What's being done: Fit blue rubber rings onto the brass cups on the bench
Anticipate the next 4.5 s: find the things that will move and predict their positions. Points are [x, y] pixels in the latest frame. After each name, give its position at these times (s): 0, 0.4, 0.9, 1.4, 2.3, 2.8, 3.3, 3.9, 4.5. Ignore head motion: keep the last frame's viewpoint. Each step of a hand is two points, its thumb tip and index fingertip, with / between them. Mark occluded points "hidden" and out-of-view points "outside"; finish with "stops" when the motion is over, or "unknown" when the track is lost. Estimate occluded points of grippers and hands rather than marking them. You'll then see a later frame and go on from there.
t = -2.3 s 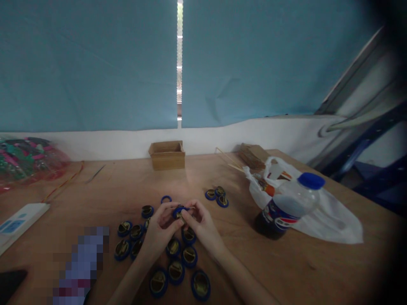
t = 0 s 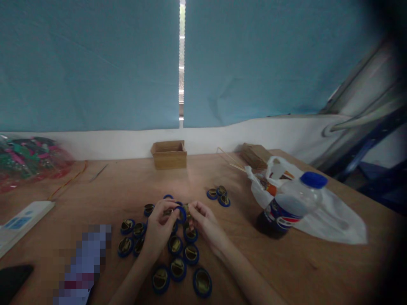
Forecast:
left hand: [177, 210]/[177, 207] [178, 211]/[181, 207] [181, 213]/[185, 206] [178, 210]/[184, 204] [177, 210]/[183, 206] [180, 212]/[186, 210] [173, 208]/[178, 204] [180, 215]/[185, 213] [176, 212]/[182, 208]
right hand: [188, 204]/[190, 212] [188, 204]/[193, 212] [182, 212]/[189, 214] [177, 216]/[186, 218] [183, 208]/[184, 215] [186, 209]/[188, 222] [193, 200]/[195, 217] [192, 210]/[189, 213] [226, 196]/[226, 195]

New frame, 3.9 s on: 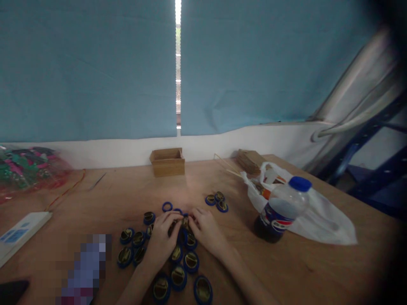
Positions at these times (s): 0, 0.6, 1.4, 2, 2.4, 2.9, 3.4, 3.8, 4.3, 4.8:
brass cup with blue ring: [222, 206] [221, 206] [201, 215] [202, 215] [201, 214] [201, 216] [202, 213] [203, 211] stops
left hand: [179, 222]/[185, 220] [175, 219]/[182, 215] [165, 211]/[170, 208] [177, 223]/[185, 218] [149, 205]/[150, 201] [146, 206]/[148, 205] [182, 229]/[185, 215] [182, 226]/[188, 217] [161, 205]/[158, 215] [161, 204]/[164, 216]
right hand: [191, 216]/[189, 220] [223, 201]/[224, 200] [204, 209]/[201, 208] [206, 209]/[203, 209] [204, 208]/[203, 209] [204, 206]/[202, 207] [193, 215]/[185, 213] [195, 216]/[186, 212] [192, 215]/[186, 216] [191, 210]/[191, 216]

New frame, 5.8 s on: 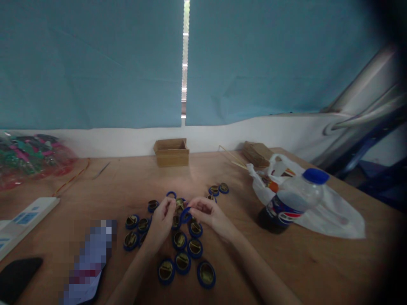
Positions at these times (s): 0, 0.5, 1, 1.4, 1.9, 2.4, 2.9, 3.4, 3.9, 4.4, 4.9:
brass cup: [176, 206] [184, 210] [186, 211] [188, 215] [189, 216] [185, 212] [182, 208] [186, 203] [187, 202] [186, 205] [175, 201]
blue rubber ring: [186, 215] [184, 206] [185, 208] [188, 214] [189, 215] [185, 212] [182, 208] [186, 203] [187, 202] [185, 203] [175, 201]
left hand: [176, 200]/[177, 210] [183, 206]/[187, 207] [182, 205]/[186, 207] [183, 207]/[184, 215] [183, 207]/[184, 216] [182, 204]/[185, 211] [180, 200]/[183, 209] [188, 210]/[188, 199] [187, 208]/[191, 203] [182, 208]/[187, 202] [181, 203]/[178, 192]
right hand: [190, 210]/[189, 208] [189, 204]/[191, 207] [189, 202]/[188, 208] [192, 204]/[189, 213] [191, 206]/[190, 215] [192, 205]/[192, 218] [189, 208]/[192, 219] [193, 204]/[194, 214] [194, 204]/[195, 215] [193, 203]/[188, 203] [202, 195]/[198, 196]

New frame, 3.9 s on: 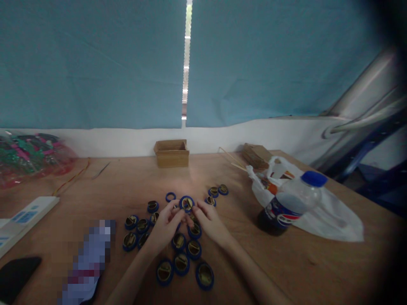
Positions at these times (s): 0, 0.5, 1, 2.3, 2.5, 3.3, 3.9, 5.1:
brass cup: [186, 203] [185, 206] [174, 202] [171, 201] [171, 201] [173, 203] [178, 205] [183, 210]
blue rubber ring: [186, 203] [184, 204] [174, 202] [171, 201] [171, 201] [173, 203] [177, 206] [183, 209]
left hand: [186, 209]/[190, 204] [181, 209]/[186, 203] [181, 204]/[177, 193] [178, 202]/[174, 195] [179, 203]/[175, 195] [180, 205]/[177, 197] [185, 210]/[178, 197] [189, 217]/[184, 201]
right hand: [193, 205]/[194, 216] [192, 204]/[187, 203] [201, 196]/[197, 197] [194, 204]/[196, 207] [195, 203]/[196, 207] [196, 202]/[195, 207] [200, 199]/[200, 204] [196, 202]/[193, 200]

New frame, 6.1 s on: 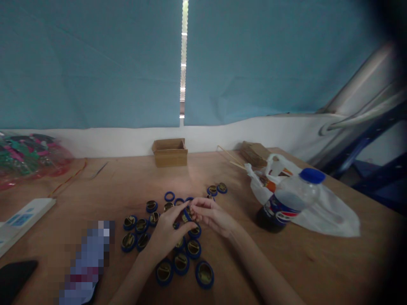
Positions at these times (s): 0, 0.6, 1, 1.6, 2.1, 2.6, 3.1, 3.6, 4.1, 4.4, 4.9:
left hand: [193, 223]/[190, 201] [193, 222]/[188, 203] [194, 223]/[189, 205] [191, 223]/[190, 206] [192, 223]/[191, 206] [192, 224]/[190, 206] [193, 226]/[191, 205] [189, 221]/[190, 205] [183, 215]/[185, 203] [183, 212]/[185, 205] [183, 213]/[184, 207]
right hand: [193, 208]/[192, 208] [196, 209]/[194, 209] [194, 210]/[193, 210] [197, 207]/[195, 210] [196, 209]/[194, 211] [194, 212]/[193, 213] [192, 218]/[197, 221] [192, 218]/[194, 221] [191, 217]/[185, 220] [192, 217]/[185, 219] [193, 218]/[183, 217]

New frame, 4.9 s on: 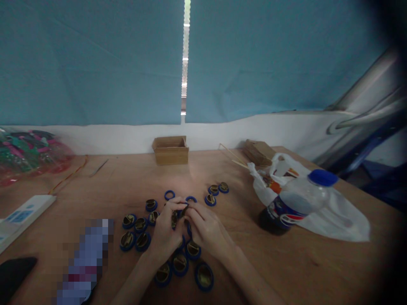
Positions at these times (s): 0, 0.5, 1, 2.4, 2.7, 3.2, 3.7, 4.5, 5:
brass cup: [179, 213] [178, 214] [185, 210] [184, 214] [207, 201] [211, 214] hidden hidden hidden
blue rubber ring: [180, 211] [179, 212] [185, 211] [184, 214] [205, 201] [209, 215] hidden hidden hidden
brass cup: hidden hidden hidden hidden [180, 210] [180, 210] [172, 198] [173, 202] [184, 213]
blue rubber ring: [191, 200] [191, 200] [191, 200] [191, 200] [191, 200] [191, 200] [190, 203] [196, 205] [186, 214]
left hand: [183, 214]/[184, 208] [182, 214]/[183, 208] [192, 219]/[184, 204] [186, 218]/[186, 204] [184, 213]/[181, 200] [179, 215]/[184, 204] [172, 200]/[172, 189] [169, 198]/[177, 201] [179, 205]/[184, 211]
right hand: [193, 219]/[183, 218] [192, 217]/[182, 219] [194, 208]/[194, 210] [188, 212]/[191, 218] [209, 196]/[212, 204] [213, 207]/[212, 207] [198, 209]/[190, 205] [200, 194]/[198, 202] [189, 205]/[187, 207]

